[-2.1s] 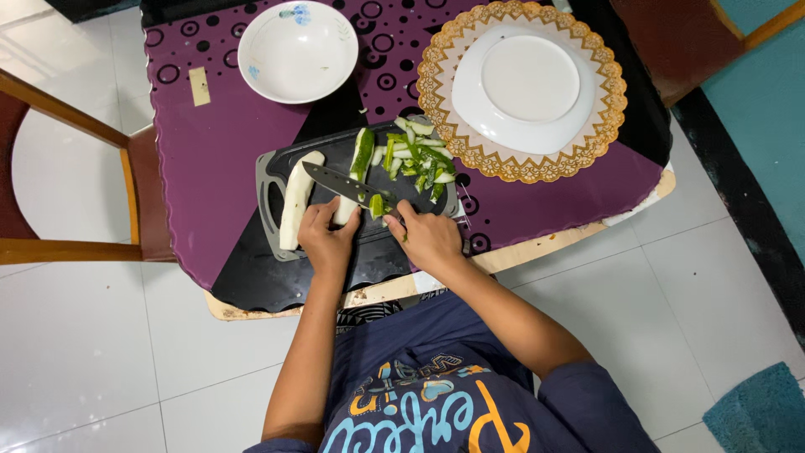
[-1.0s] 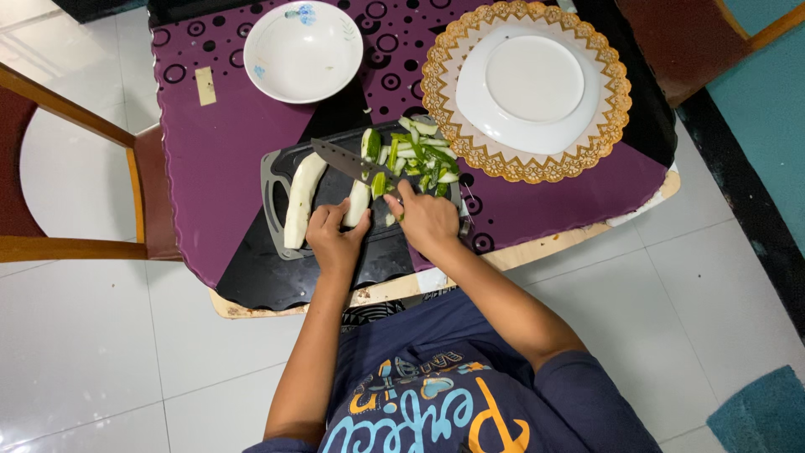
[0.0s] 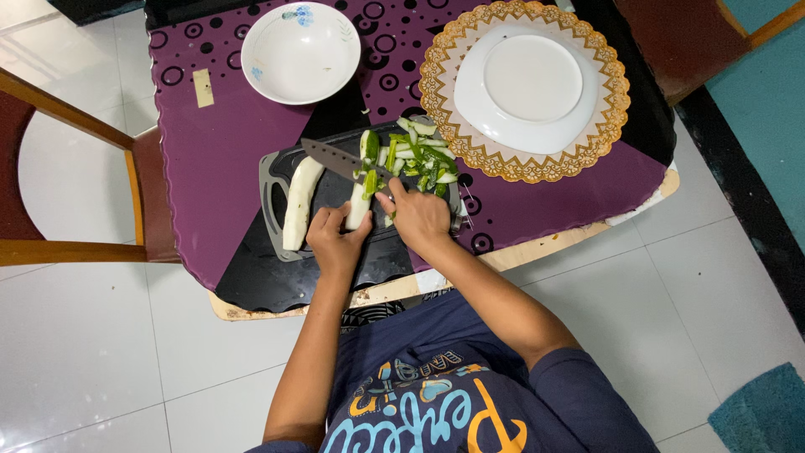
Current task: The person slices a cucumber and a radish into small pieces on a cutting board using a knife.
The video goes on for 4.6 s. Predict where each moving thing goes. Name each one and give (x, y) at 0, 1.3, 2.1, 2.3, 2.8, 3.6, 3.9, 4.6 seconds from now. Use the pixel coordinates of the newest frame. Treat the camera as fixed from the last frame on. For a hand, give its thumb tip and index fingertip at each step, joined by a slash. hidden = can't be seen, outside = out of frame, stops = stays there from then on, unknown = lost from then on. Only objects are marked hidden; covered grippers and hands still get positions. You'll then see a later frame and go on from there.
kitchen knife: (353, 169) (361, 141) (358, 188) (359, 191) (361, 191) (365, 184) stops
left hand: (367, 213)/(348, 205) (363, 223)/(345, 218) (359, 201)/(341, 190) (359, 204)/(341, 194) stops
right hand: (378, 195)/(398, 191) (377, 166)/(397, 165) (387, 213)/(401, 215) (389, 217)/(405, 218) (386, 217)/(406, 216) (390, 210)/(409, 214) (392, 210)/(411, 210) (387, 207)/(409, 204)

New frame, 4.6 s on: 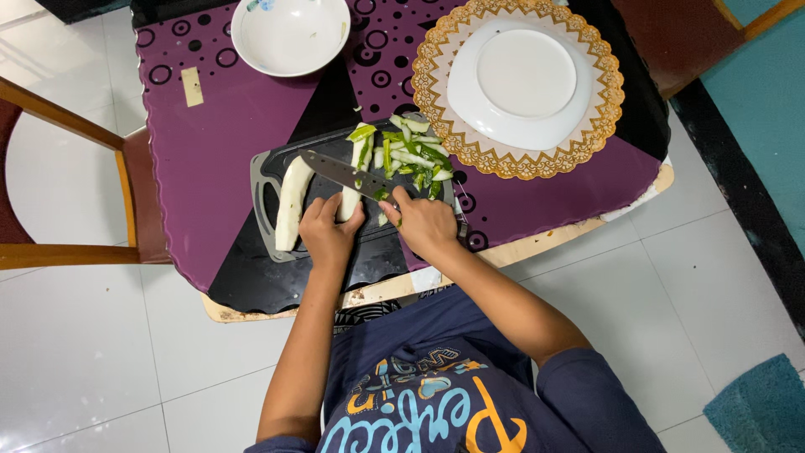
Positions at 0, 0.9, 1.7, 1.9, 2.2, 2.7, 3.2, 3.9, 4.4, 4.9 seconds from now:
kitchen knife: (355, 179) (362, 178) (362, 178) (363, 172) (362, 162) (364, 141) (358, 148) (369, 173) (354, 194) (356, 192)
right hand: (381, 205)/(403, 201) (387, 205)/(409, 202) (389, 204)/(411, 203) (388, 198)/(409, 196) (386, 189)/(408, 188) (386, 171)/(407, 172) (397, 184)/(389, 193) (395, 203)/(408, 206) (386, 221)/(401, 220) (385, 220)/(404, 220)

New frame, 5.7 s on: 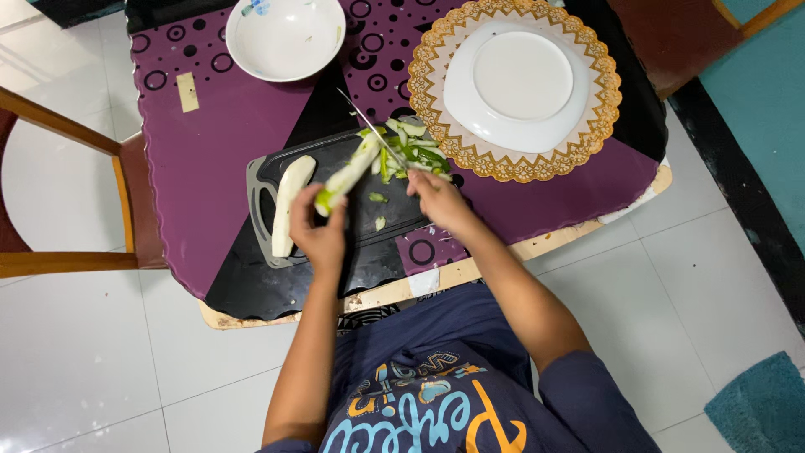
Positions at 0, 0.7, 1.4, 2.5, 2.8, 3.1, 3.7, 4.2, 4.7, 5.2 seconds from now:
kitchen knife: (381, 140) (372, 179) (373, 218) (368, 190) (366, 191) (367, 185) (370, 165) (367, 187) (364, 169) (365, 184)
partly peeled green cucumber: (348, 172) (250, 134) (302, 191) (332, 191) (330, 191) (333, 190) (338, 192) stops
left hand: (344, 199)/(325, 187) (205, 110)/(149, 90) (282, 154)/(266, 126) (349, 189)/(333, 179) (347, 185)/(327, 187) (348, 187)/(329, 184) (351, 190)/(335, 178) (347, 186)/(335, 175) stops
right hand: (411, 171)/(407, 195) (396, 205)/(388, 212) (390, 230)/(377, 246) (397, 223)/(408, 215) (396, 225)/(409, 219) (396, 221)/(413, 218) (394, 193)/(410, 195) (396, 217)/(409, 213) (390, 205)/(408, 205) (395, 216)/(411, 213)

